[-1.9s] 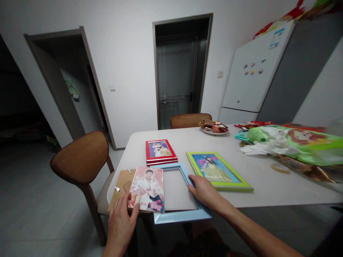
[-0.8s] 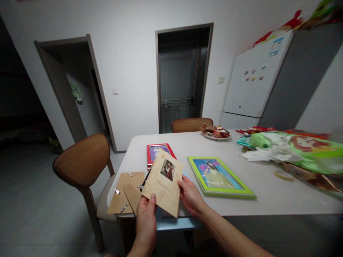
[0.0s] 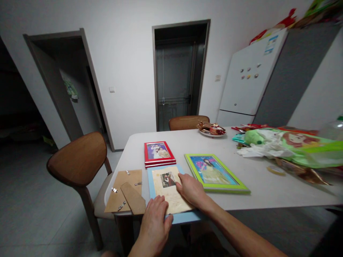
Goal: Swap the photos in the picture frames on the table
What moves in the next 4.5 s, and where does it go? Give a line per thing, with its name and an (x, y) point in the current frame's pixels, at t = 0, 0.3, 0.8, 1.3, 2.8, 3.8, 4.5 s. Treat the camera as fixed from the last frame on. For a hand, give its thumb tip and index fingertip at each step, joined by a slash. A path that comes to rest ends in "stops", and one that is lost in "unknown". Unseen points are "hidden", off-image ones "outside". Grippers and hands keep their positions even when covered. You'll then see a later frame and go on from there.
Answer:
brown backing board with stand: (126, 191) (126, 191) (127, 191) (132, 188) (172, 189) stops
left hand: (169, 216)/(170, 205) (169, 216)/(171, 207) (122, 216)/(123, 197) (127, 212)/(126, 195) (170, 225)/(170, 211) (169, 226)/(168, 208) (167, 227)/(167, 205)
right hand: (178, 182)/(179, 179) (178, 184)/(179, 179) (140, 199)/(142, 190) (140, 207)/(136, 190) (184, 183)/(181, 185) (179, 216)/(174, 216) (160, 199)/(160, 199)

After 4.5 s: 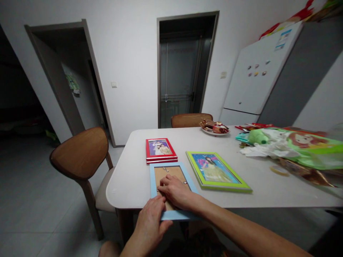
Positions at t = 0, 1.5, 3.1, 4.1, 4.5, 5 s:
light blue picture frame: (174, 190) (169, 173) (217, 168) stops
brown backing board with stand: (172, 184) (166, 170) hidden hidden hidden hidden
large red picture frame: (160, 148) (160, 148) (161, 150) (176, 192) (173, 194) (172, 194)
left hand: (167, 222)/(168, 200) (169, 199)/(167, 186) (158, 172)/(154, 170) (190, 222)/(200, 204) (191, 225)/(200, 214) (161, 230)/(165, 215)
right hand: (161, 194)/(161, 194) (182, 178)/(180, 176) (159, 162)/(159, 159) (191, 181)/(187, 168) (189, 189)/(182, 179) (184, 186)/(181, 189)

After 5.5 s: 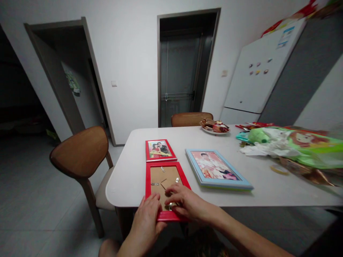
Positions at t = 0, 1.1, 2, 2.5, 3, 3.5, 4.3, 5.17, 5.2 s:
large red picture frame: (168, 189) (171, 191) (176, 194) (174, 188) (174, 188) (173, 182) (173, 187) stops
brown backing board with stand: (167, 187) (167, 187) (169, 180) (136, 184) (136, 189) (126, 187) stops
purple wedding photo with cream back: hidden hidden hidden (173, 186) (173, 186) (169, 175) (147, 187) (144, 177) (143, 175)
left hand: (160, 223)/(163, 208) (166, 226)/(164, 204) (164, 200)/(157, 183) (126, 187)/(123, 181) (126, 191)/(126, 182) (196, 204)/(189, 180) (133, 200)/(130, 188) (147, 196)/(151, 178) (145, 192)/(149, 176)
right hand: (174, 207)/(165, 207) (162, 174)/(161, 174) (175, 185)/(171, 176) (186, 183)/(184, 177) (190, 184)/(186, 168) (184, 173)/(186, 157) (190, 185)/(184, 178) (153, 176)/(152, 159) (151, 174)/(152, 157)

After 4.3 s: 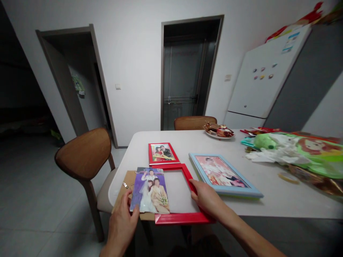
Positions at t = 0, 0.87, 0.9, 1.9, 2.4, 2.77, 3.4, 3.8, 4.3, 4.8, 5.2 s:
brown backing board with stand: (129, 191) (129, 191) (129, 191) (129, 191) (129, 191) (137, 193) (149, 186) (179, 189) (178, 188) (174, 188) (174, 188)
purple wedding photo with cream back: (151, 191) (149, 181) (149, 179) (179, 188) (174, 189) (178, 186) (178, 186) hidden hidden hidden hidden
left hand: (136, 204)/(133, 191) (151, 200)/(155, 182) (149, 197)/(153, 179) (169, 211)/(167, 196) (167, 206)/(170, 198) (140, 217)/(140, 195) (144, 206)/(144, 193) (174, 212)/(173, 199) (177, 218)/(171, 203) (170, 226)/(170, 207) (170, 224)/(169, 202)
right hand: (194, 191)/(188, 182) (157, 180)/(157, 163) (156, 177)/(156, 160) (186, 179)/(179, 175) (182, 179)/(182, 175) (166, 190)/(162, 184) (162, 203)/(155, 185) (195, 204)/(184, 192) (191, 204)/(182, 194) (187, 188)/(181, 184) (186, 185)/(185, 188)

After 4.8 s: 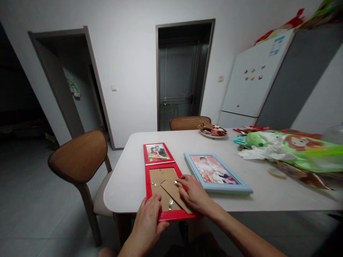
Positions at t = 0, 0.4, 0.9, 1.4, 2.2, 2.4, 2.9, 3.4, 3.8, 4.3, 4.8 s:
large red picture frame: (169, 191) (170, 192) (167, 190) (167, 191) (167, 191) (167, 191) (167, 191) (168, 193) (169, 194) (168, 181) (206, 160)
brown backing board with stand: (168, 188) (168, 188) (168, 188) (168, 188) (168, 188) (168, 188) (168, 188) (168, 188) (168, 188) (168, 178) hidden
left hand: (164, 226)/(164, 208) (165, 225)/(163, 203) (164, 224)/(163, 203) (162, 223)/(163, 202) (163, 223)/(162, 200) (163, 225)/(161, 201) (163, 226)/(161, 200) (164, 230)/(163, 204) (163, 229)/(161, 203) (171, 205)/(174, 195) (190, 169)/(180, 160)
right hand: (181, 188)/(175, 185) (180, 186)/(179, 188) (173, 212)/(167, 210) (168, 200)/(161, 193) (154, 189)/(154, 192) (154, 187)/(154, 192) (154, 185)/(151, 187) (160, 171)/(161, 174) (162, 168)/(163, 171) (188, 168)/(186, 166) unknown

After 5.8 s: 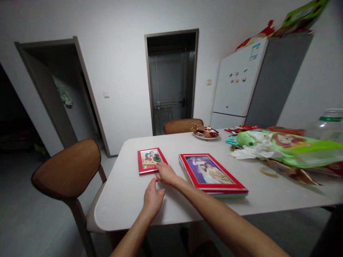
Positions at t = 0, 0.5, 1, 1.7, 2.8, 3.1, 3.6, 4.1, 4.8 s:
small red frame with couple photo: (151, 160) (154, 189) (153, 185) (156, 194) (158, 198) stops
left hand: (163, 189)/(160, 179) (166, 223)/(164, 198) (157, 205)/(155, 186) (146, 221)/(139, 203) (155, 232)/(153, 222) (155, 232)/(154, 221) (156, 232)/(154, 216) (155, 232)/(154, 217) (155, 229)/(154, 217)
right hand: (159, 175)/(154, 167) (172, 210)/(159, 208) (175, 186)/(171, 178) (163, 205)/(157, 194) (158, 215)/(154, 216) (150, 201)/(147, 199) (146, 186)/(148, 185) (157, 185)/(152, 180) (167, 188)/(165, 189)

